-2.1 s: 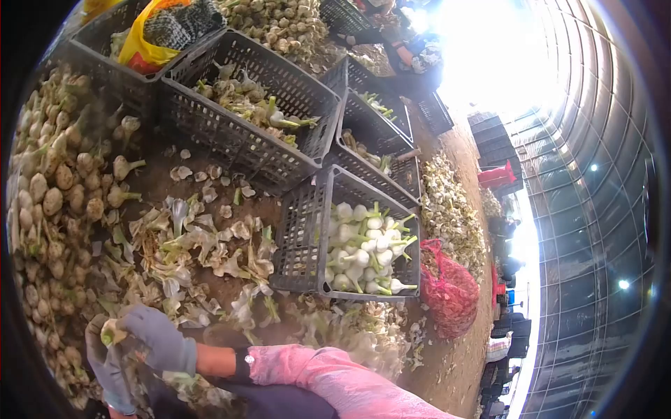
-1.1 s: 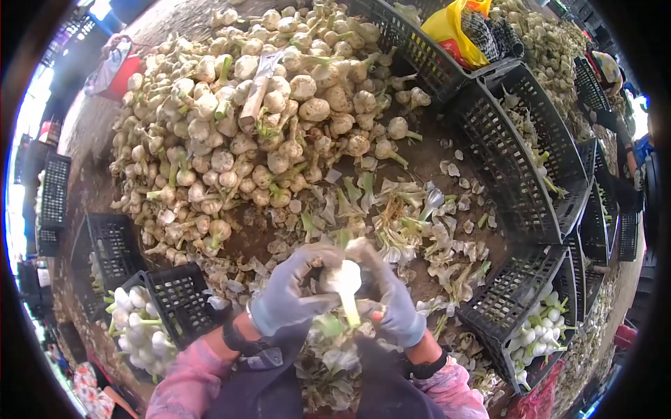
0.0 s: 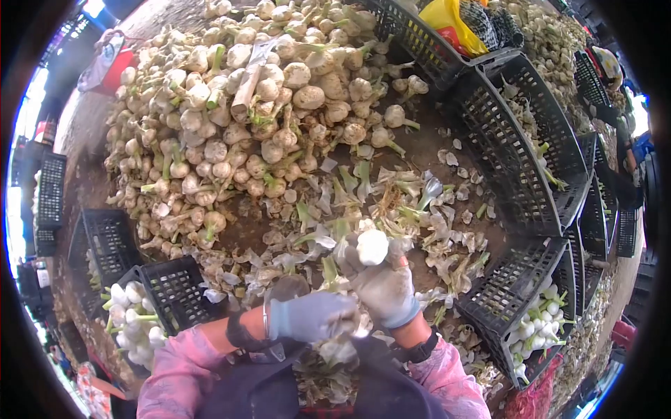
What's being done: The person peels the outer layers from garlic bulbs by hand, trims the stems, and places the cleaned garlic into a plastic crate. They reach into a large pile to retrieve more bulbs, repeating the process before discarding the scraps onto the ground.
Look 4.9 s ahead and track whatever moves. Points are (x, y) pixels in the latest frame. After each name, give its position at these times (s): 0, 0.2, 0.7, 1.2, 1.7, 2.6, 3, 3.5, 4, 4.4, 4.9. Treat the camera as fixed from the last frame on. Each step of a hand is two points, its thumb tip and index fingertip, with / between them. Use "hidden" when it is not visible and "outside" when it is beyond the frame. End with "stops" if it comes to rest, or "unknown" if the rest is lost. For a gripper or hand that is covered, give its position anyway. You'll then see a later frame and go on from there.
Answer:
garlic bulb with green stem: (372, 246) (419, 248) hidden hidden hidden hidden hidden hidden hidden hidden hidden
garlic bulb with green stem: (275, 188) (275, 188) (260, 179) (326, 246) (319, 252) (318, 278) (355, 242) (272, 260) hidden hidden hidden
garlic bulb with green stem: (214, 222) (214, 222) (214, 222) (214, 222) (214, 222) (214, 222) (214, 222) (214, 222) (214, 222) (214, 222) (281, 248)
heap of garlic peels: (404, 204) (404, 204) (404, 204) (404, 204) (404, 204) (404, 204) (404, 204) (404, 204) (336, 236) (307, 343) (309, 345)
left hand: (352, 330)/(353, 325) (326, 292)/(312, 287) (275, 185)/(259, 173) (344, 268)/(329, 223) (343, 280)/(330, 229) (311, 261)/(328, 250) (320, 299)/(330, 290) (300, 282)/(291, 240) (132, 334)/(113, 321) (209, 263)/(192, 239) (274, 258)/(266, 248)
right hand: (402, 241)/(370, 232) (444, 246)/(420, 230) (374, 236)/(357, 223) (345, 252)/(343, 234) (346, 253)/(339, 241) (350, 273)/(338, 261) (404, 228)/(382, 225) (348, 257)/(334, 239) (315, 238)/(325, 211) (302, 391)/(288, 386) (293, 275)/(282, 239)

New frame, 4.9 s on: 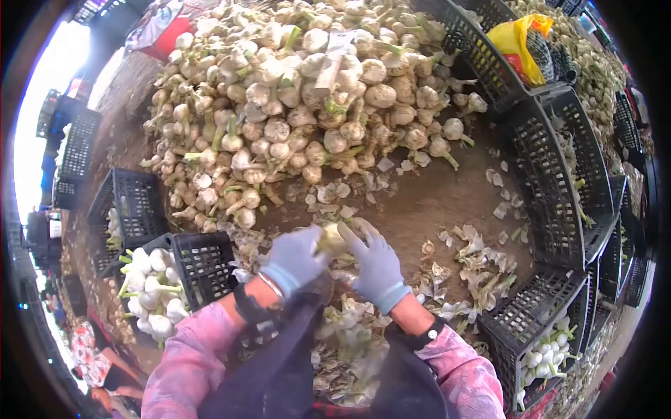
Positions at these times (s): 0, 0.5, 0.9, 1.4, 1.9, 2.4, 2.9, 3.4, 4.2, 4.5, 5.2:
garlic bulb with green stem: (330, 239) (368, 260) (367, 259) (357, 248) (372, 295) (367, 276) (404, 234) (368, 246) (363, 256) (353, 243) (173, 286)
left hand: (329, 248)/(321, 237) (385, 285)/(380, 230) (380, 281)/(372, 229) (372, 266)/(366, 225) (371, 295)/(391, 281) (358, 262)/(366, 246) (349, 310)/(369, 301) (363, 273)/(372, 243) (320, 246)/(319, 240) (327, 260)/(323, 261) (242, 212)/(225, 215)
right hand: (346, 267)/(343, 230) (386, 255)/(382, 232) (394, 263)/(380, 242) (394, 268)/(389, 242) (387, 270)/(384, 253) (389, 275)/(382, 259) (439, 226)/(425, 216) (405, 235)/(388, 236) (402, 239)/(381, 244) (391, 236)/(373, 241) (275, 276)/(273, 262)

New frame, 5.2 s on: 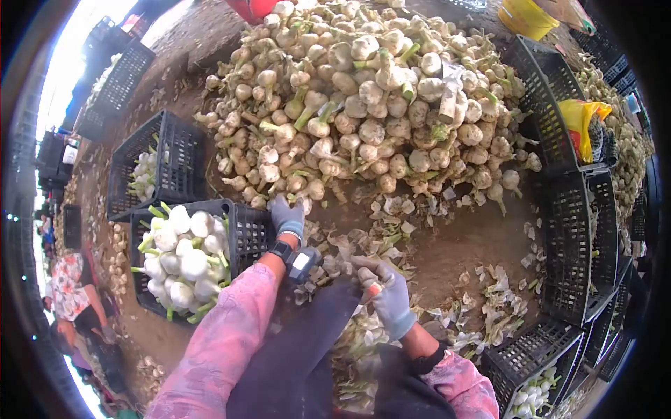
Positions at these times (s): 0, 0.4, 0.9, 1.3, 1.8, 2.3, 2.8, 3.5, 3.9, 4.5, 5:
garlic bulb with green stem: (300, 203) (374, 237) (390, 247) (389, 244) (384, 260) (389, 261) (396, 261) (426, 262) (425, 255) (402, 254) (243, 237)
left hand: (305, 199)/(284, 197) (380, 236)/(372, 230) (397, 266)/(400, 224) (404, 262)/(403, 226) (396, 265)/(405, 242) (404, 280)/(406, 245) (408, 285)/(409, 237) (374, 267)/(382, 258) (380, 280)/(394, 267) (393, 272)/(385, 260) (236, 208)/(256, 208)
right hand: (358, 275)/(354, 261) (374, 256)/(381, 223) (421, 255)/(406, 238) (414, 260)/(410, 244) (412, 256)/(405, 244) (421, 251)/(415, 245) (417, 286)/(426, 247) (460, 265)/(450, 248) (468, 255)/(453, 240) (443, 249)/(426, 231) (352, 255)/(356, 226)

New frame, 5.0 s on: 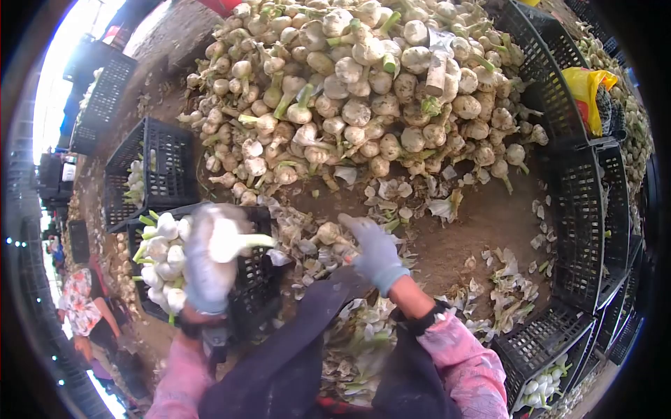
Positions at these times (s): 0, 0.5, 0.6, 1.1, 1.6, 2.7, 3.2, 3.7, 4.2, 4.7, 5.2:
garlic bulb with green stem: (224, 241) (207, 239) stops
garlic bulb with green stem: (329, 233) (334, 246) (337, 241) (357, 244) (364, 285) (373, 250) (383, 257) (379, 247) (378, 249) (386, 256) (382, 242)
left hand: (204, 216)/(226, 213) (343, 275)/(337, 220) (355, 270)/(348, 222) (377, 277)/(366, 225) (364, 296)/(378, 292) (368, 263)/(382, 233) (376, 268)/(392, 230) (396, 282)/(375, 212) (383, 270)/(376, 229) (382, 271)/(386, 239) (372, 260)/(376, 237)
right hand: (342, 250)/(344, 218) (378, 248)/(368, 235) (391, 247)/(379, 220) (376, 257)/(371, 236) (380, 274)/(383, 246) (420, 245)/(417, 232) (403, 258)/(395, 243) (388, 259)/(404, 246) (402, 252)/(404, 247) (407, 252)/(399, 232) (384, 261)/(396, 242)

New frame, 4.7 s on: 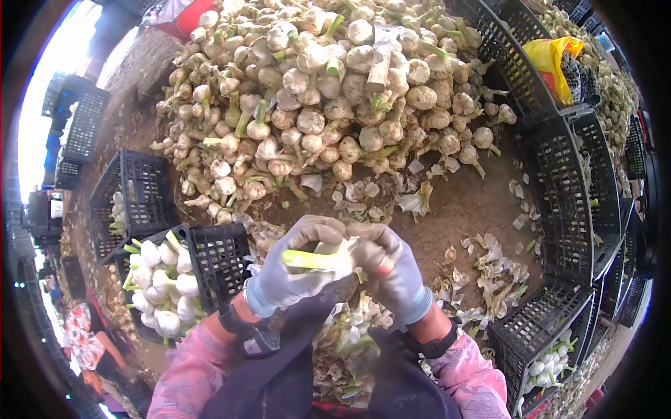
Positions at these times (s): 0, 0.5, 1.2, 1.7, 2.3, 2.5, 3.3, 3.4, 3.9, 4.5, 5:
garlic bulb with green stem: (337, 259) (330, 245) (254, 255) (246, 262) (232, 257) (239, 259) hidden hidden hidden hidden hidden
garlic bulb with thin stem: hidden hidden hidden hidden hidden hidden (346, 186) (326, 204) (304, 244) (307, 253) (313, 244)
left hand: (337, 273)/(336, 242) (324, 264)/(321, 241) (232, 237)/(252, 230) (229, 245)/(241, 245) (208, 232)/(231, 244) (212, 232)/(237, 251) (193, 250)/(182, 215) (248, 251)/(239, 206) (303, 265)/(295, 211) (316, 272)/(303, 212) (333, 266)/(294, 211)
right hand: (360, 252)/(354, 233) (339, 263)/(348, 243) (320, 283)/(325, 258) (264, 264)/(266, 243) (266, 268)/(275, 256) (255, 274)/(262, 265) (344, 187)/(350, 175) (341, 197)/(329, 193) (304, 244)/(307, 225) (324, 259)/(315, 233) (338, 241)/(331, 222)

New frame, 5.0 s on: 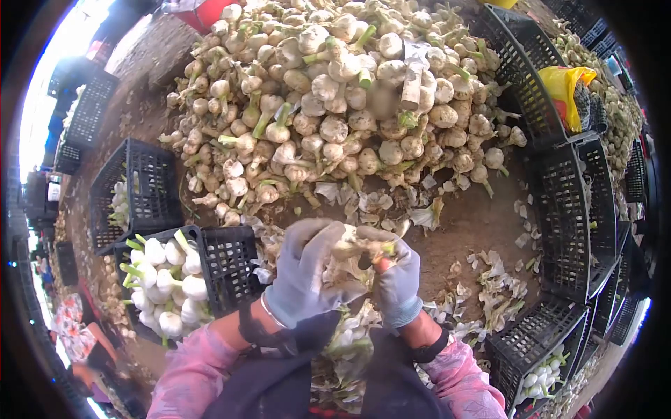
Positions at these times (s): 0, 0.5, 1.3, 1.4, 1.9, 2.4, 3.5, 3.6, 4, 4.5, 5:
garlic bulb with thin stem: (344, 257) (351, 295) (340, 265) (339, 262) (360, 292) (367, 260) (390, 287) (386, 285) (374, 268) (393, 250) (376, 263)
left hand: (365, 279)/(335, 225) (360, 312)/(371, 268) (350, 278)/(361, 230) (349, 270)/(361, 230) (358, 311)/(373, 274) (342, 257)/(353, 229) (342, 280)/(345, 286) (334, 304)/(328, 310) (352, 281)/(361, 254) (347, 299)/(356, 280) (360, 282)/(372, 257)
right hand: (365, 254)/(359, 235) (392, 232)/(394, 210) (362, 267)/(365, 248) (365, 264)/(368, 250) (394, 234)/(394, 220) (354, 283)/(372, 222) (421, 296)/(371, 260) (425, 277)/(382, 256) (414, 263)/(360, 243) (427, 242)/(386, 228) (397, 271)/(372, 235)

